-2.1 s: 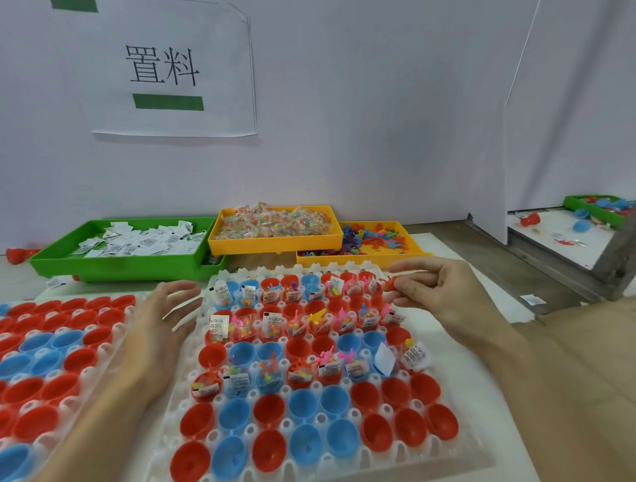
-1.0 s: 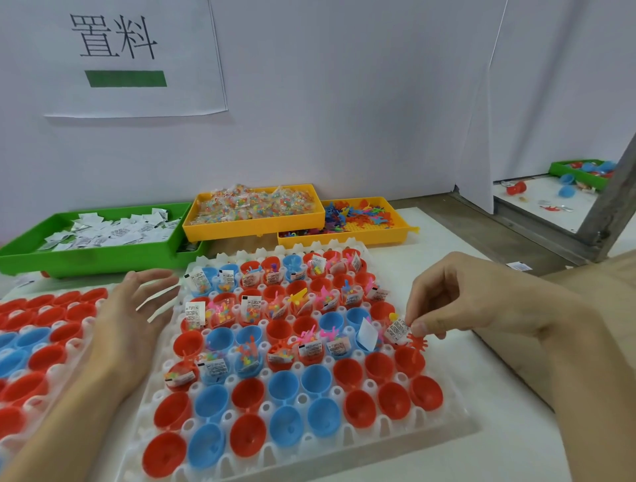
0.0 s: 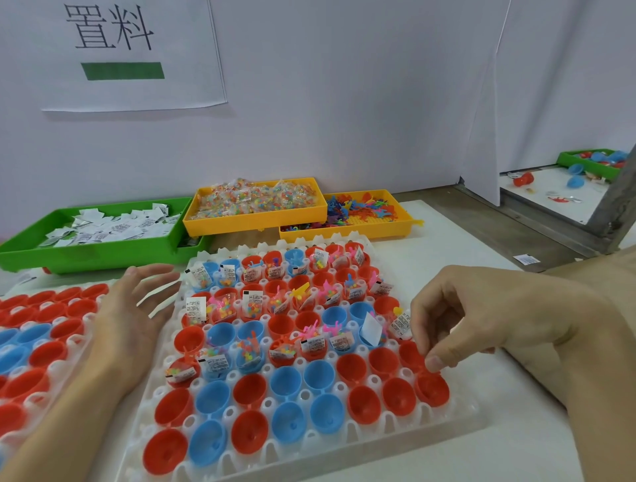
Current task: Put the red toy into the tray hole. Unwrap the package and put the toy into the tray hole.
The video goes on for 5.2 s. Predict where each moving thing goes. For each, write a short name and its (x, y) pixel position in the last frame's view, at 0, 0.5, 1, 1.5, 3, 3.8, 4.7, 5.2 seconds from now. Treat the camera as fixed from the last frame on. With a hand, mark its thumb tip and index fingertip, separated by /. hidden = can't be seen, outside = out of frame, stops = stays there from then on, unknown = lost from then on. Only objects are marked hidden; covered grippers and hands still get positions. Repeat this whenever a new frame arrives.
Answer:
small clear packet of colorful pieces: hidden hidden hidden hidden (406, 290) (363, 277) (322, 282) (329, 281)
left hand: (138, 267)/(174, 268) (139, 268)/(175, 267) (138, 270)/(175, 267) (142, 270)/(174, 265) (142, 268)/(174, 268) (198, 240)/(210, 235) (325, 286)/(333, 275) (320, 285)/(334, 275)
right hand: (422, 367)/(426, 358) (401, 298)/(398, 296) (324, 189)/(319, 189) (290, 204)/(276, 204) (410, 289)/(398, 278) (367, 284)/(359, 269) (330, 285)/(326, 274) (334, 280)/(330, 270)

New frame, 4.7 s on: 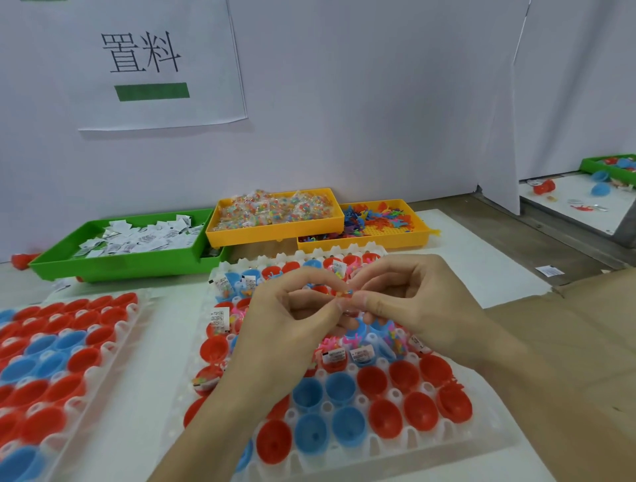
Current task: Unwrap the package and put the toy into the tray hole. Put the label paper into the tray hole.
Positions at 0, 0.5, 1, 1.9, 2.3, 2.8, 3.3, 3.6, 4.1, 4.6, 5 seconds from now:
small clear packet of colorful pieces: (343, 295) (350, 294) (346, 291) (471, 395) (455, 396) stops
left hand: (346, 300)/(354, 289) (340, 298)/(355, 289) (350, 304)/(345, 280) (346, 293)/(341, 276) (336, 288)/(334, 274) (447, 411)/(455, 395) (450, 418)/(457, 392) (443, 403)/(448, 390) (297, 251)/(295, 292) (176, 232)/(170, 230) (167, 241)/(167, 240)
right hand: (350, 298)/(346, 288) (354, 293)/(350, 284) (356, 292)/(348, 275) (466, 391)/(457, 369) (449, 386)/(461, 389) (440, 388)/(454, 396) (431, 387)/(449, 398) (430, 355)/(445, 363) (398, 232)/(390, 232) (404, 246)/(393, 250) (405, 247)/(393, 249)

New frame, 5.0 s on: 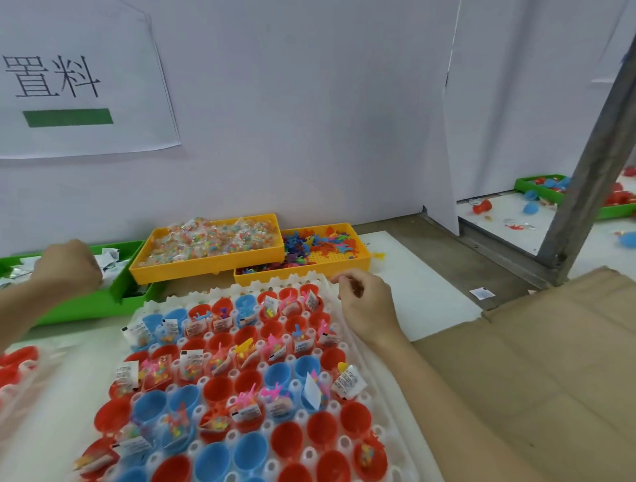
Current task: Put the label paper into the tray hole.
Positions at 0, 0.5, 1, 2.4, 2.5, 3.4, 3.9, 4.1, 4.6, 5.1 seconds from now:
white label paper: hidden hidden (204, 304) (340, 400) (362, 431) (364, 470) (359, 469) (360, 468) (371, 461) (371, 461)
left hand: (87, 279)/(89, 278) (74, 242)/(83, 237) (180, 291)/(183, 286) (209, 315)/(221, 311) (210, 315)/(222, 310) (210, 320)/(224, 311) (207, 319)/(222, 308) (205, 320)/(220, 309) (154, 305)/(169, 296) (74, 332)/(110, 322)
right hand: (343, 277)/(330, 281) (345, 276)/(331, 279) (316, 266)/(303, 274) (340, 384)/(335, 393) (357, 414)/(351, 418) (362, 463)/outside (365, 476)/outside (367, 474)/outside (346, 371)/(343, 359) (346, 253)/(331, 254)

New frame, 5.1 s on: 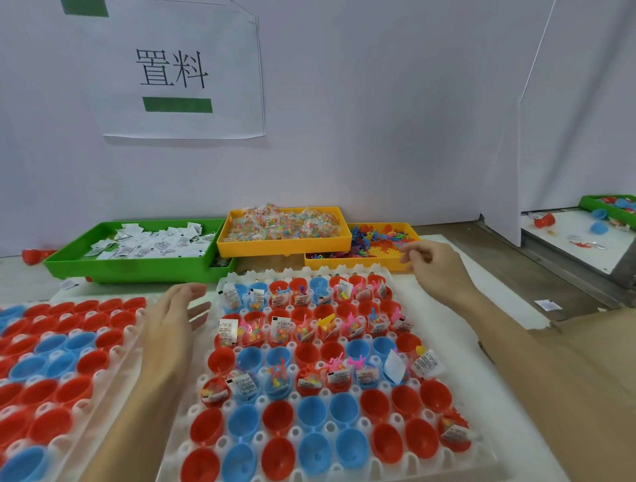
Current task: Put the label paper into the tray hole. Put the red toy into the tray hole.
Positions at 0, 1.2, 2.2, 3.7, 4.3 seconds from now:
red plastic toy: hidden hidden (372, 246) (320, 305) (320, 316)
left hand: (184, 289)/(209, 285) (183, 288)/(211, 288) (183, 280)/(205, 276) (319, 316)/(318, 299) (330, 330)/(321, 310)
right hand: (415, 250)/(399, 250) (396, 249)/(396, 247) (389, 248)/(376, 236) (330, 303)/(320, 305) (321, 305)/(309, 300)

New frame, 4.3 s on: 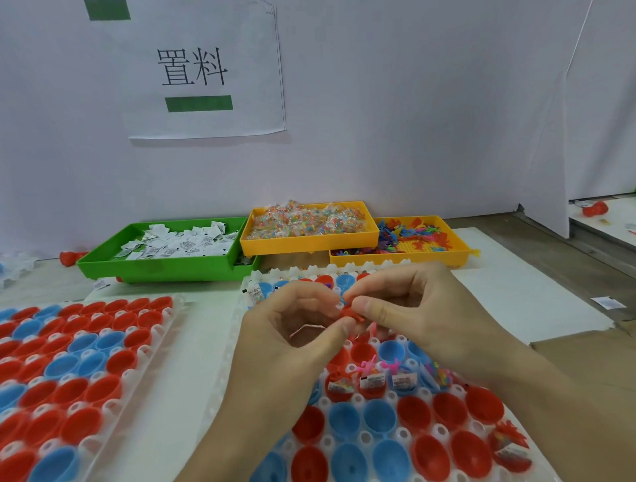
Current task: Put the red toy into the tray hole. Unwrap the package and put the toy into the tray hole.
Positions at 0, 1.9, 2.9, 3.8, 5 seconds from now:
red plastic toy: (352, 314) (460, 432) hidden (462, 440) (462, 440)
left hand: (363, 329)/(352, 308) (297, 288)/(312, 285) (311, 222)/(305, 225) (348, 296)/(358, 295) (354, 308)/(351, 285)
right hand: (351, 302)/(339, 297) (451, 439)/(445, 413) (426, 258)/(425, 262) (360, 307)/(345, 300) (359, 301)/(351, 296)

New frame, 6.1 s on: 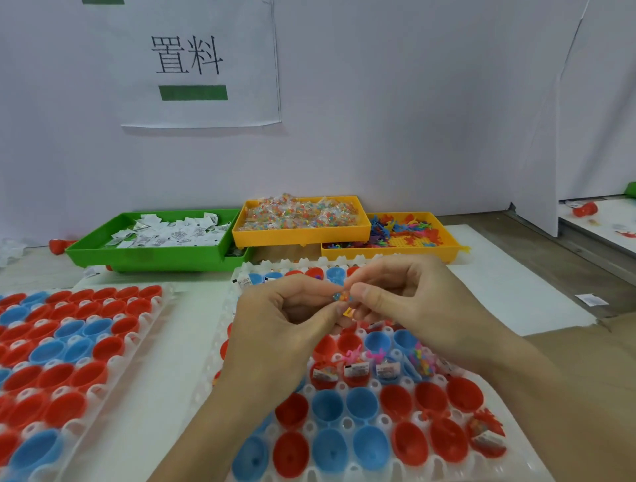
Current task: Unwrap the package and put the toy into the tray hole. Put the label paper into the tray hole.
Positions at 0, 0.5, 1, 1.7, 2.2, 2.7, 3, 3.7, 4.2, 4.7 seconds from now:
small clear packet of colorful pieces: (346, 301) (399, 324) hidden hidden hidden hidden hidden hidden (444, 449) (444, 449)
white label paper: hidden hidden hidden hidden hidden hidden hidden (182, 218) (313, 241) (372, 298)
left hand: (347, 306)/(348, 290) (371, 329)/(372, 299) unknown
right hand: (351, 288)/(343, 287) (410, 321)/(398, 314) unknown

